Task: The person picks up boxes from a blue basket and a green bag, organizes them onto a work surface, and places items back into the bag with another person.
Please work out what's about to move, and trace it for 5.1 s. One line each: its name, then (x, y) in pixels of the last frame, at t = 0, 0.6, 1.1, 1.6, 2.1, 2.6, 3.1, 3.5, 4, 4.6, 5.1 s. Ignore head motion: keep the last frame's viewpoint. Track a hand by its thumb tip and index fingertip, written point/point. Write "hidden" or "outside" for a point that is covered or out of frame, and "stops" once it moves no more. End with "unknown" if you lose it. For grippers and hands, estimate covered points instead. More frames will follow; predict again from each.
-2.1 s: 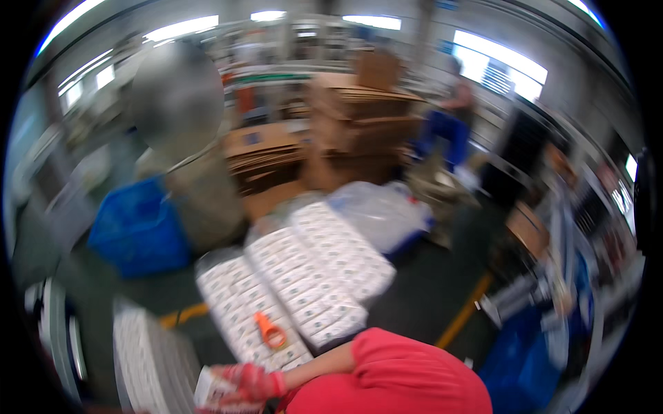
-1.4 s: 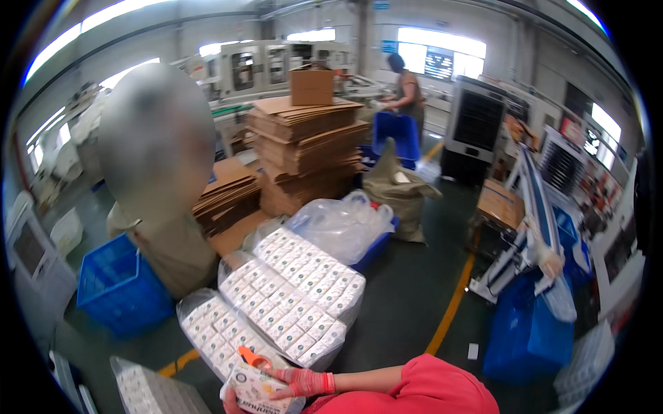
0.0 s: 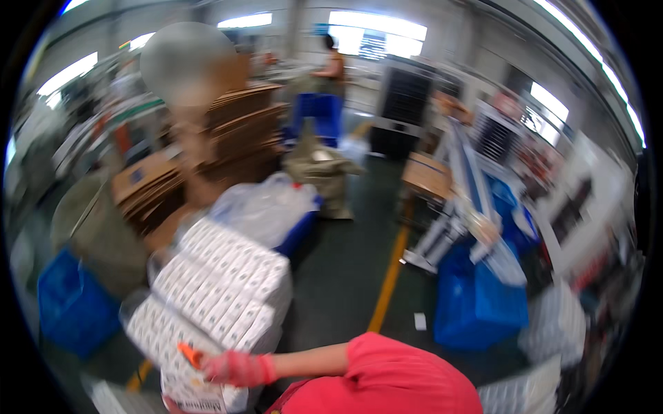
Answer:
white tissue stack: (195, 391) (247, 378) (194, 376) (165, 378) (197, 389) (203, 363) (299, 302) (356, 251) (370, 196) (381, 167) (346, 178)
printed plastic wrapper: (195, 397) (248, 382) (198, 376) (171, 380) (208, 394) (212, 377) (300, 316) (357, 262) (369, 204) (384, 172) (355, 183)
left hand: (188, 390)/(178, 381) (221, 357)/(229, 356) (167, 365)/(177, 363) (177, 380)/(164, 384) (204, 409)/(185, 386) (191, 374)/(187, 351) (286, 298)/(277, 291) (345, 239)/(341, 236) (358, 186)/(363, 190) (366, 166)/(374, 168) (338, 187)/(337, 185)
right hand: (221, 383)/(217, 377) (234, 357)/(240, 356) (255, 387)/(255, 384) (176, 371)/(149, 353) (191, 355)/(183, 357) (208, 353)/(203, 344) (299, 308)/(308, 291) (355, 258)/(365, 248) (368, 196)/(378, 194) (382, 163)/(385, 158) (358, 169)/(345, 164)

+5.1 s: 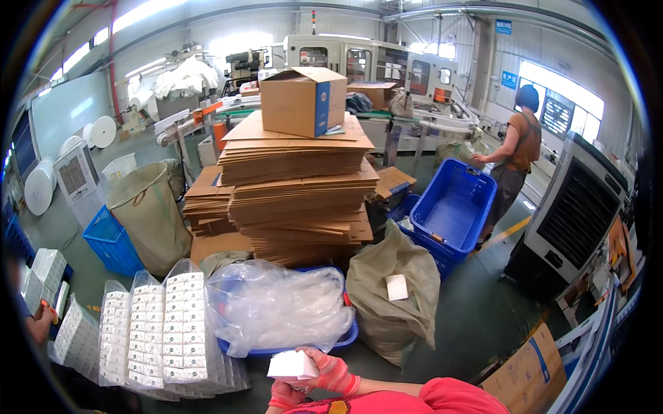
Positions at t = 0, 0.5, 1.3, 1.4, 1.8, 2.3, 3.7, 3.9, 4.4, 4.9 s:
white tissue stack: (293, 367) (301, 302) (313, 342) (352, 346) (468, 351) (511, 301) (453, 257) (465, 256) (471, 251) (486, 220)
printed plastic wrapper: (297, 384) (283, 332) (327, 374) (365, 379) (464, 381) (514, 320) (466, 259) (475, 255) (478, 249) (495, 217)
empty blue plastic basket: (454, 207) (454, 207) (454, 207) (454, 207) (454, 207) (454, 207) (446, 213) (441, 221) (438, 227) (477, 201)
left hand: (285, 364)/(298, 358) (256, 328)/(264, 321) (277, 337)/(301, 327) (332, 347)/(343, 335) (469, 351)/(468, 348) (514, 299)/(513, 304) (454, 255)/(454, 260) (466, 255)/(465, 257) (472, 250)/(470, 252) (489, 218)/(485, 221)
right hand: (296, 381)/(299, 352) (314, 303)/(310, 293) (321, 341)/(318, 320) (355, 342)/(359, 324) (475, 344)/(480, 339) (522, 294)/(518, 294) (480, 178)/(481, 173) (468, 175)/(468, 169) (463, 177)/(461, 177) (505, 152)/(505, 152)

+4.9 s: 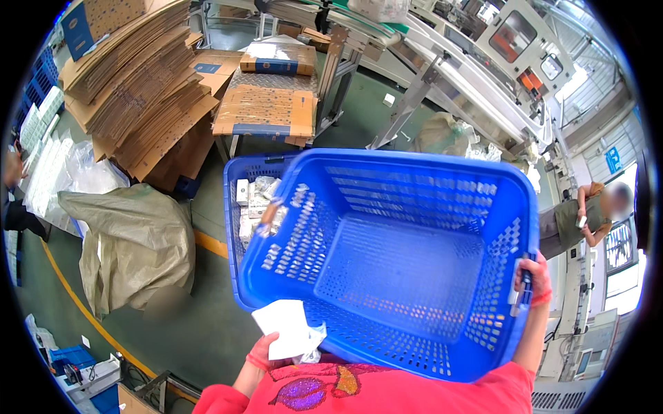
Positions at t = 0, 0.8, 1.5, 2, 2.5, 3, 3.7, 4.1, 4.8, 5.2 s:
white tissue stack: (283, 328) (379, 261) (302, 288) (372, 259) (434, 224) (370, 115) (344, 144) (332, 139) (355, 147) (342, 136)
printed plastic wrapper: (312, 345) (392, 288) (316, 310) (385, 281) (445, 250) (491, 147) hidden hidden hidden hidden
empty blue plastic basket: (394, 264) (445, 302) (427, 297) (425, 304) (408, 277) stops
left hand: (277, 334)/(293, 323) (375, 259)/(384, 262) (303, 292)/(299, 288) (375, 261)/(368, 257) (436, 222)/(433, 225) (371, 113)/(364, 113) (340, 132)/(339, 142) (329, 129)/(325, 136) (354, 141)/(350, 146) (340, 128)/(339, 136)
right hand: (523, 260)/(525, 259) (521, 310)/(520, 312) (487, 309)/(488, 311) (470, 332)/(471, 335) (428, 260)/(427, 248) (483, 154)/(491, 144) (344, 137)/(339, 141) (380, 146)/(383, 146) (410, 157)/(413, 159) (366, 124)/(366, 122)

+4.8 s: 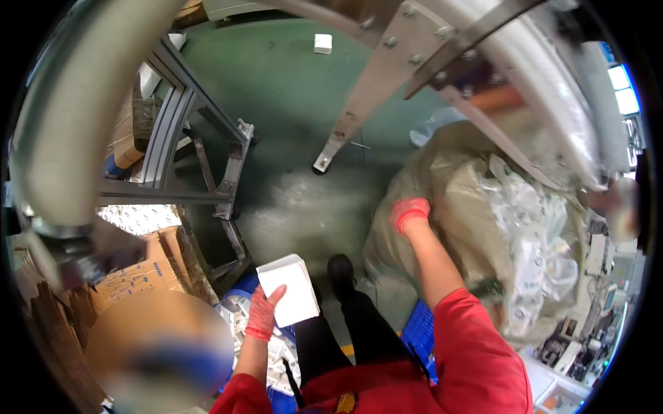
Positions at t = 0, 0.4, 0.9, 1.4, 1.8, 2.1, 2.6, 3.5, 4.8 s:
white tissue stack: (289, 290) (263, 214) (262, 162) (302, 148) (400, 154) (411, 158) (402, 137) hidden hidden
wrapped Manhua tissue pack: (323, 43) (323, 43) (323, 43) (323, 43) (323, 43) (323, 43) (323, 43) (327, 47) (277, 171)
left hand: (282, 288)/(280, 280) (250, 210)/(260, 210) (255, 153)/(261, 152) (290, 153)/(302, 137) (316, 87)/(313, 84) (328, 73)/(327, 66) (331, 60)/(331, 50) (323, 57)/(320, 45) (256, 168)/(269, 159)
right hand: (398, 223)/(403, 216) (292, 167)/(292, 155) (283, 155)/(289, 132) (301, 157)/(311, 146) (348, 175)/(355, 163) (369, 165)/(381, 156) (402, 141)/(416, 134) (423, 144)/(438, 136) (392, 136)/(396, 117)

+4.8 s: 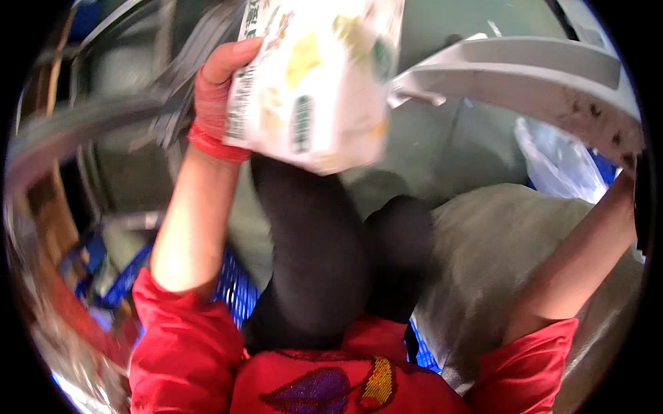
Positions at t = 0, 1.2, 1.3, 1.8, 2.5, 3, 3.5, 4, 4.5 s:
white tissue stack: hidden (203, 394) (194, 376) (188, 281) outside (353, 412) (260, 412) (242, 409) outside
wrapped Manhua tissue pack: (314, 81) (270, 386) (270, 383) (275, 377) (276, 351) outside outside outside (143, 397)
left hand: (239, 46)/(303, 30) (267, 394)/(264, 387) (268, 392)/(265, 386) (270, 387)/(268, 381) (266, 365)/(280, 360) outside outside outside (139, 401)/(130, 385)
right hand: (568, 164)/(592, 144) (210, 390)/(182, 379) (199, 381)/(174, 359) (193, 281)/(174, 251) outside/(271, 392) (363, 403)/(364, 390) outside/(260, 395) (241, 412)/(241, 394) outside/(165, 410)

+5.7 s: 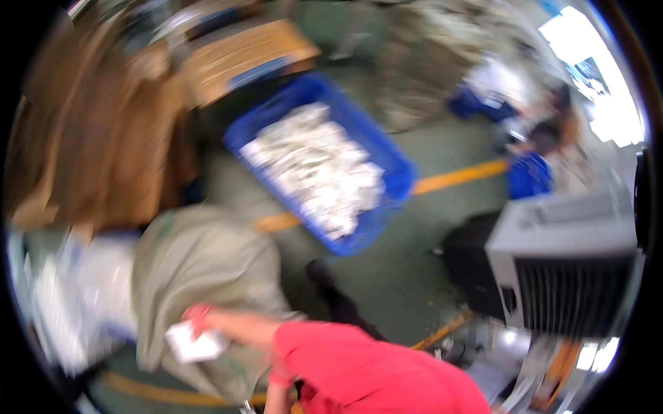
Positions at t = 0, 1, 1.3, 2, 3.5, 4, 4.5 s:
white tissue stack: (195, 341) (219, 321) (219, 321) (219, 321) hidden hidden hidden
wrapped Manhua tissue pack: hidden (269, 361) (266, 367) (238, 370) (248, 387) (244, 401) (205, 363)
left hand: (315, 362)/(300, 349) (241, 351)/(242, 336) (249, 349)/(238, 332) (211, 357)/(210, 342) (219, 368)/(222, 358) (209, 385)/(210, 374) (169, 360)/(178, 351)
right hand: (198, 341)/(184, 318) (286, 342)/(287, 312) (265, 358)/(262, 357) (241, 360)/(229, 360) (241, 376)/(243, 372) (234, 391)/(229, 383) (286, 404)/(285, 397)

